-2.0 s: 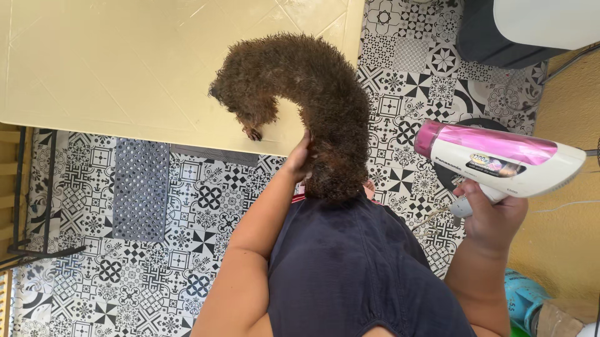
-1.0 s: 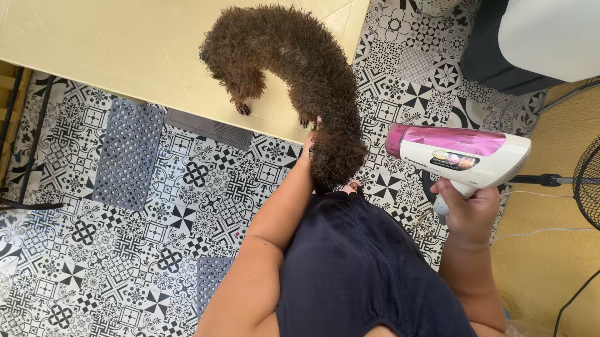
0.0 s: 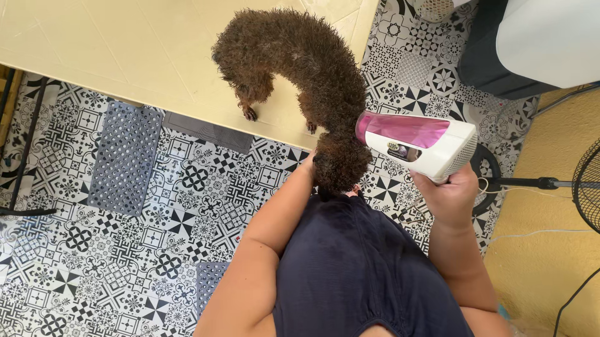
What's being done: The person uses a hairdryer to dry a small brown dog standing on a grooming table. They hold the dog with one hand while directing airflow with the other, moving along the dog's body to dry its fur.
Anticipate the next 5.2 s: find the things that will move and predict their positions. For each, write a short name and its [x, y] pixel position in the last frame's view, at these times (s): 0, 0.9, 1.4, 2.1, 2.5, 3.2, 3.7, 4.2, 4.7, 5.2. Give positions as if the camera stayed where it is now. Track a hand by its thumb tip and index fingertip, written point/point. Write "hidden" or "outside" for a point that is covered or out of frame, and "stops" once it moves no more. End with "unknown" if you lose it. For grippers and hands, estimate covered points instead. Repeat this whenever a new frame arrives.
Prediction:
pink and white hairdryer: [420, 146] [484, 174] [475, 178] [475, 181] [489, 173] [485, 169] [480, 181] [483, 190] [496, 198] [497, 199]
small brown curly dog: [310, 66] [317, 76] [317, 77] [324, 81] [329, 80] [404, 83] [404, 83] [404, 83] [404, 83] [347, 84]
left hand: [342, 125]/[359, 129] [359, 170]/[347, 161] [361, 167]/[347, 139] [349, 79]/[341, 50] [363, 183]/[373, 159] [346, 139]/[362, 112] [371, 164]/[380, 138] [344, 63]/[321, 34] [352, 77]/[338, 44] [365, 197]/[387, 179]
right hand: [413, 168]/[428, 149] [472, 201]/[484, 186] [461, 207]/[474, 193] [461, 210]/[474, 199] [466, 196]/[480, 184] [460, 193]/[473, 181] [454, 205]/[467, 195] [454, 211]/[470, 201] [473, 217]/[493, 207] [479, 223]/[497, 213]

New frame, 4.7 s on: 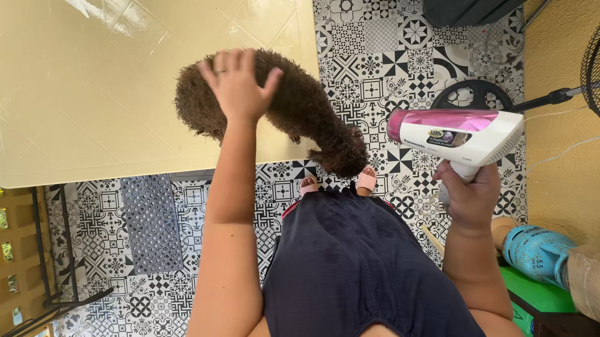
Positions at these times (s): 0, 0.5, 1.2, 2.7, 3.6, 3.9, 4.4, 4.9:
pink and white hairdryer: [457, 137] [459, 138] [440, 134] [419, 135] [359, 128] [366, 129] [372, 128] [378, 132]
small brown curly dog: [277, 92] [269, 89] [262, 90] [262, 90] [252, 81] [255, 80] [244, 83] [247, 83]
left hand: [282, 77]/[256, 52] [347, 180]/[361, 155] [320, 131]/[329, 101] [260, 117]/[263, 112] [292, 116]/[283, 113] [272, 109]/[260, 103] [290, 115]/[286, 112] [271, 115]/[265, 111]
right hand: [443, 164]/[458, 146] [451, 167]/[464, 151] [437, 163]/[447, 145] [418, 164]/[425, 145] [360, 153]/[367, 136] [366, 156]/[373, 137] [372, 156]/[378, 139] [379, 158]/[384, 142]

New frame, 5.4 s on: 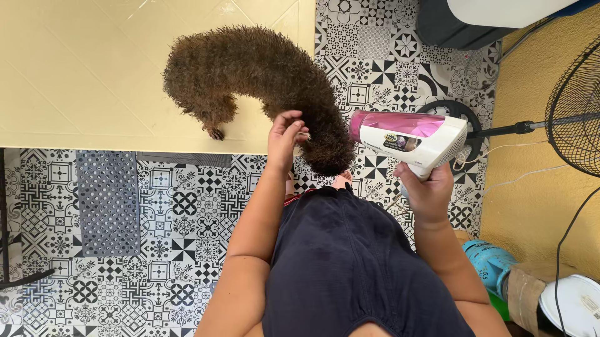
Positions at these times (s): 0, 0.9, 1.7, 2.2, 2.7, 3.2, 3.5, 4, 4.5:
pink and white hairdryer: [411, 140] [411, 140] [419, 142] [432, 146] [441, 136] [428, 146] [439, 152] [448, 166] [437, 165]
left hand: [297, 122]/[296, 113] [320, 125]/[314, 111] [231, 53]/[200, 38] [257, 46]/[238, 26] [346, 175]/[341, 154] [337, 160]/[320, 128] [355, 148]/[361, 145] [347, 135]/[330, 104] [335, 140]/[337, 138]
right hand: [402, 166]/[413, 151] [400, 166]/[409, 152] [406, 168]/[417, 152] [416, 173]/[426, 157] [420, 162]/[431, 151] [420, 172]/[424, 162] [427, 180]/[435, 167] [437, 195]/[448, 180] [429, 194]/[442, 179]

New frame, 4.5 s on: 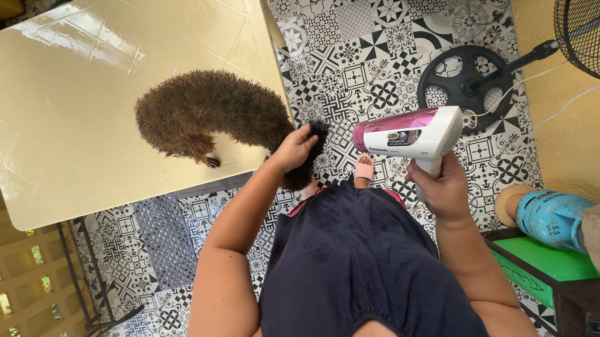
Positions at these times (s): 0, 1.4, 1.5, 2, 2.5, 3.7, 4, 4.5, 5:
pink and white hairdryer: [412, 136] [396, 137] [394, 136] [390, 137] [394, 136] [374, 143] [363, 150] [415, 131] [409, 137]
left hand: [317, 138]/[320, 136] [316, 141]/[319, 137] [319, 145]/[324, 139] [320, 128]/[322, 140] [300, 135]/[299, 133] [284, 121]/[304, 118] [291, 123]/[301, 116] [295, 131]/[287, 126] [327, 127]/[329, 116]
right hand: [412, 168]/[422, 148] [399, 167]/[406, 146] [398, 168]/[405, 145] [395, 167]/[402, 146] [397, 166]/[405, 145] [379, 165]/[387, 144] [374, 171]/[379, 150] [411, 162]/[416, 146] [410, 166]/[415, 151]

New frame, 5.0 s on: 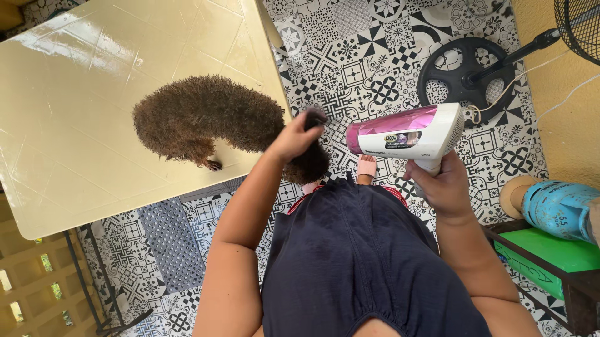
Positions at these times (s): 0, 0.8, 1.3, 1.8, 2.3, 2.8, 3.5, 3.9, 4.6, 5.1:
small brown curly dog: [223, 112] [223, 111] [229, 101] [224, 112] [224, 111] [232, 109] [226, 112] [233, 110] [234, 110] [229, 111]
left hand: [326, 128]/[327, 117] [331, 147]/[323, 138] [297, 89]/[299, 73] [336, 117]/[337, 112] [313, 126]/[296, 122] [325, 91]/[329, 94] [330, 124]/[324, 115] [313, 77]/[311, 58] [327, 87]/[327, 68] [334, 95]/[334, 96]
right hand: [411, 166]/[416, 150] [405, 164]/[411, 140] [411, 160]/[418, 143] [406, 158]/[413, 138] [407, 157]/[415, 139] [409, 159]/[419, 137] stops

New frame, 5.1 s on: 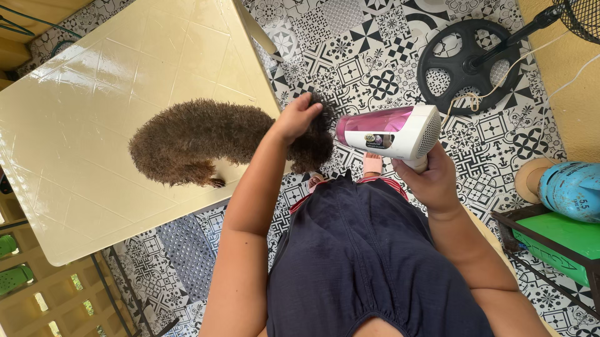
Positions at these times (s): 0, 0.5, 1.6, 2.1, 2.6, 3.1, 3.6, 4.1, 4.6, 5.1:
pink and white hairdryer: [390, 134] [385, 135] [380, 131] [381, 131] [390, 134] [368, 138] [362, 142] [373, 136] [392, 119] [363, 141]
small brown curly dog: [220, 131] [216, 127] [207, 134] [211, 131] [213, 134] [212, 133] stops
left hand: [321, 103]/[323, 103] [323, 127]/[311, 121] [298, 93]/[301, 91] [323, 160]/[313, 154] [326, 126]/[329, 125] [322, 129]/[319, 124] [313, 159]/[324, 149] [304, 133]/[305, 129] [280, 127]/[288, 123] [281, 131]/[289, 125]
right hand: [394, 159]/[404, 137] [391, 162]/[399, 135] [385, 156]/[395, 133] [388, 157]/[396, 132] [397, 159]/[405, 137] [378, 164]/[382, 140] [372, 165]/[374, 140] [381, 162]/[387, 137] [394, 154]/[397, 139] [373, 167]/[375, 141]

